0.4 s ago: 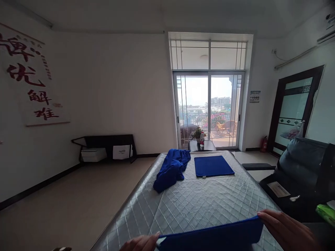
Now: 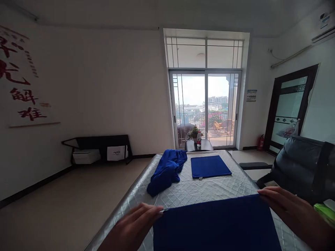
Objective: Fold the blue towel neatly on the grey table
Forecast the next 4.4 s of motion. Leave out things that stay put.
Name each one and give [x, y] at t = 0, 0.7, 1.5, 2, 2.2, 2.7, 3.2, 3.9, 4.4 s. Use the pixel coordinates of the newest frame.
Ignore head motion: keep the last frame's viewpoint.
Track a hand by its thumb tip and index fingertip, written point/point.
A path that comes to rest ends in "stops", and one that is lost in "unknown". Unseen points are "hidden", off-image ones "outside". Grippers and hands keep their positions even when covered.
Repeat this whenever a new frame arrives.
folded blue towel: [215, 227] [207, 146] [209, 164] stops
left hand: [155, 223]/[164, 212] [191, 152]/[192, 151] [194, 175]/[196, 175] [194, 174]/[196, 174] [194, 178]/[196, 178] [196, 179]/[198, 177] [198, 176]/[202, 173] [199, 176]/[202, 177] [205, 179]/[207, 173]
right hand: [266, 206]/[257, 194] [226, 145]/[225, 145] [227, 172]/[226, 173] [227, 172]/[226, 169] [226, 174]/[226, 173] [226, 175]/[226, 174] [223, 174]/[218, 172] [223, 173]/[220, 173] [216, 177]/[213, 172]

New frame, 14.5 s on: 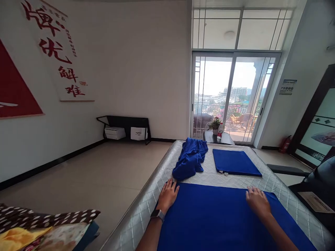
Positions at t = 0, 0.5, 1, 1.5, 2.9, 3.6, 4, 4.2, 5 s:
left hand: [178, 187]/[176, 180] [176, 185]/[175, 179] [226, 200]/[223, 191] [197, 192]/[195, 184] [223, 197]/[223, 189] [207, 195]/[205, 186] [176, 190]/[175, 182] [175, 189]/[173, 181] [207, 195]/[206, 186]
right hand: [243, 194]/[244, 189] [216, 197]/[215, 188] [227, 200]/[225, 190] [248, 199]/[247, 190] [225, 199]/[221, 189] [237, 200]/[236, 190] [270, 204]/[268, 195] [270, 203]/[269, 194] [241, 201]/[239, 191]

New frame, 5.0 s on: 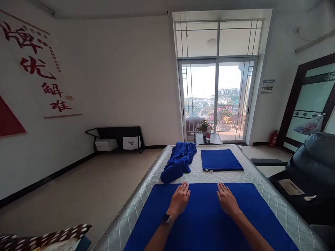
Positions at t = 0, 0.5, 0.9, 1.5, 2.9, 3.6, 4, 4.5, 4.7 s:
left hand: [189, 192]/[189, 185] [205, 197]/[204, 188] [204, 197]/[204, 188] [162, 192]/[161, 185] [174, 202]/[172, 192] [193, 212]/[191, 198] [201, 224]/[198, 207] [145, 237]/[150, 223] [145, 236]/[150, 222]
right hand: [219, 194]/[219, 185] [206, 197]/[205, 188] [213, 193]/[215, 185] [249, 194]/[251, 186] [234, 200]/[235, 193] [225, 210]/[225, 201] [209, 221]/[210, 207] [270, 235]/[266, 224] [272, 239]/[266, 227]

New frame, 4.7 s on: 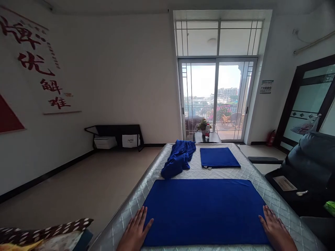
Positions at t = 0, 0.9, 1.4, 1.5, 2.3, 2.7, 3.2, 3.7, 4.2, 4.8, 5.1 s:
left hand: [147, 225]/[151, 213] [204, 227]/[202, 209] [148, 236]/[152, 218] [144, 235]/[151, 219] [199, 209]/[198, 195] [205, 210]/[204, 197] [168, 209]/[168, 198] [153, 208]/[154, 196] [204, 191]/[201, 183] [192, 189]/[189, 181] [162, 196]/[160, 187]
right hand: [264, 227]/[260, 217] [203, 224]/[203, 209] [265, 229]/[259, 219] [267, 231]/[261, 220] [209, 207]/[211, 196] [205, 209]/[206, 198] [240, 208]/[239, 198] [256, 210]/[252, 204] [203, 190]/[206, 182] [210, 189]/[212, 182] [240, 193]/[241, 186]

